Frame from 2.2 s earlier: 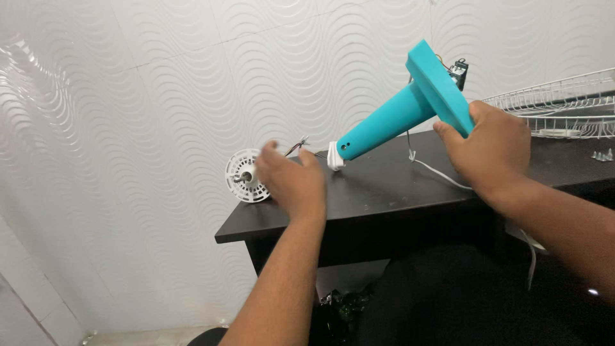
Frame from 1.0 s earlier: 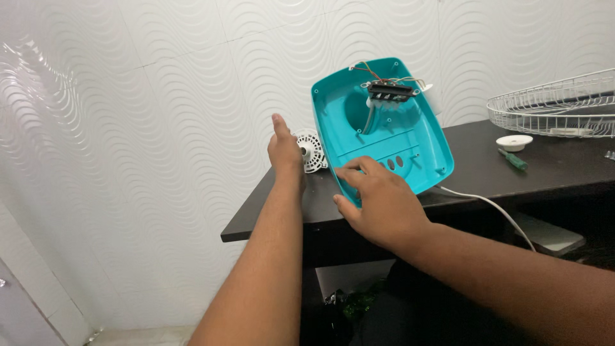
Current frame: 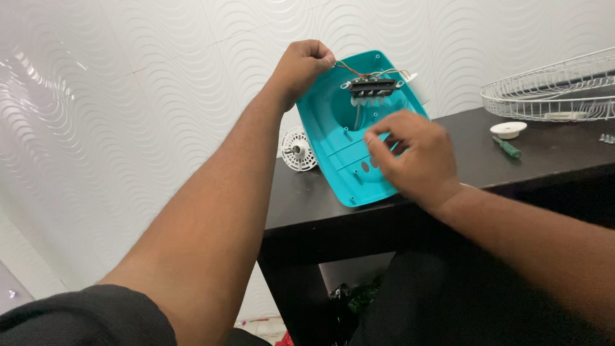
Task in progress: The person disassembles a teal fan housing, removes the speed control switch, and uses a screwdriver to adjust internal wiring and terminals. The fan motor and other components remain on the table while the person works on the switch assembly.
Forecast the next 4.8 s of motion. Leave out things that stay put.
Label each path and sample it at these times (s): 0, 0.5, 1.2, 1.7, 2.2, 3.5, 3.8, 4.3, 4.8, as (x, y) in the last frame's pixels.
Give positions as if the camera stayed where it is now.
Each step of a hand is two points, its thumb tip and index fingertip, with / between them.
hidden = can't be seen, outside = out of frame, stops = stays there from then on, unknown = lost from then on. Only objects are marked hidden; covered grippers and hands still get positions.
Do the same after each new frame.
black speed control switch: (372, 87) (361, 101) (369, 112) (368, 111) (356, 115) (350, 114) (318, 115) (346, 116) (349, 115)
white power cord: (338, 63) (332, 62) (475, 189) stops
left hand: (330, 64)/(330, 67) (332, 55)/(325, 54) (316, 83)/(332, 53) (360, 122)/(334, 118) (345, 127)/(326, 123) (328, 154)/(310, 134) (329, 153)/(314, 134) (330, 150)/(302, 130) (332, 149)/(305, 130)
right hand: (368, 139)/(372, 135) (364, 115)/(367, 92) (374, 126)/(370, 105) (373, 123)/(370, 103) (371, 130)/(378, 104) (384, 76)/(373, 74) (369, 79)/(360, 80) (375, 89)/(373, 76) (356, 133)/(374, 109)

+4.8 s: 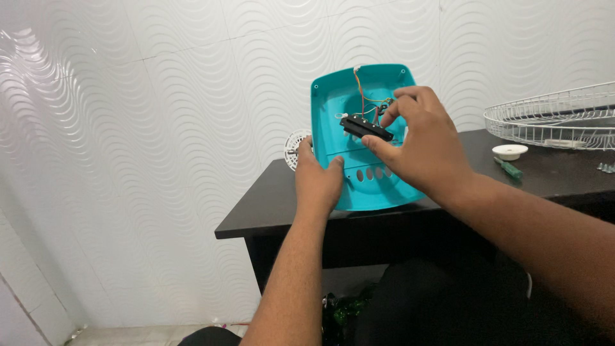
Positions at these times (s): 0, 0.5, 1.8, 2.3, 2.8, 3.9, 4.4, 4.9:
teal fan base housing: (365, 141) (372, 136) (375, 132) (372, 134) stops
black speed control switch: (366, 129) (369, 129) (379, 168) (375, 167) stops
white cylindrical capacitor: hidden hidden hidden (407, 178) (408, 175) (437, 141) (432, 147) (396, 101)
left hand: (338, 159)/(312, 136) (346, 166)/(330, 146) (367, 170)/(350, 153) (360, 169)/(349, 151) (361, 169)/(347, 155) (362, 171)/(346, 154) (360, 170)/(341, 152) (360, 170)/(344, 156)
right hand: (366, 145)/(387, 123) (368, 145)/(382, 123) (385, 183)/(385, 158) (403, 179)/(424, 160) (403, 178)/(425, 172) (430, 152)/(437, 123) (431, 148)/(427, 138) (390, 114)/(403, 97)

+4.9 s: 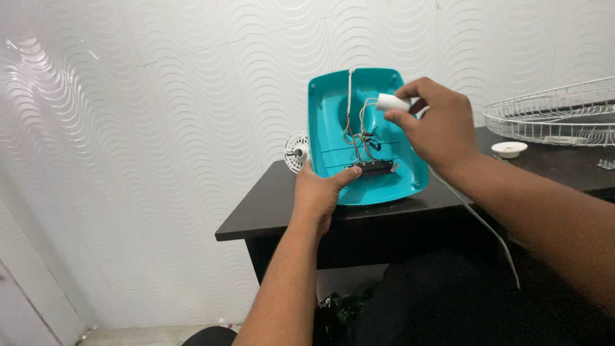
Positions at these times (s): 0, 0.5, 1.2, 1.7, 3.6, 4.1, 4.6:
teal fan base housing: (366, 136) (366, 136) (378, 129) (379, 127) (378, 128) stops
black speed control switch: (372, 167) (374, 167) (384, 157) (386, 156) stops
white cylindrical capacitor: (392, 103) (361, 121) stops
left hand: (359, 172)/(343, 158) (360, 171)/(345, 157) (370, 162)/(362, 152) (371, 161)/(364, 151) (368, 162)/(360, 153) (369, 158)/(361, 148) (368, 156)/(358, 148)
right hand: (387, 115)/(400, 98) (394, 107)/(384, 102) (493, 142)/(493, 143) outside (561, 131)/(565, 126) (403, 137)/(403, 137) (404, 153)/(409, 151)

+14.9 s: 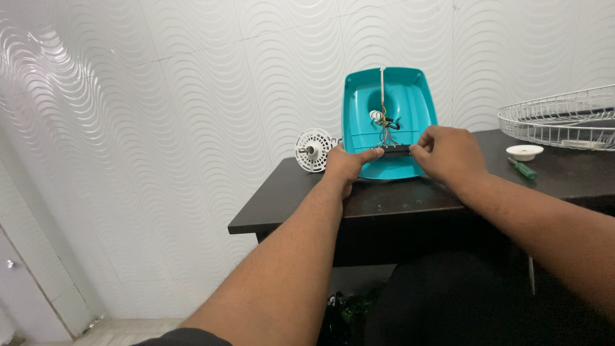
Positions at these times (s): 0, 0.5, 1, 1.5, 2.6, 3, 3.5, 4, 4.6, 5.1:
right hand: (414, 150)/(423, 149) (417, 145)/(425, 149) (418, 138)/(429, 147) (416, 150)/(422, 150) stops

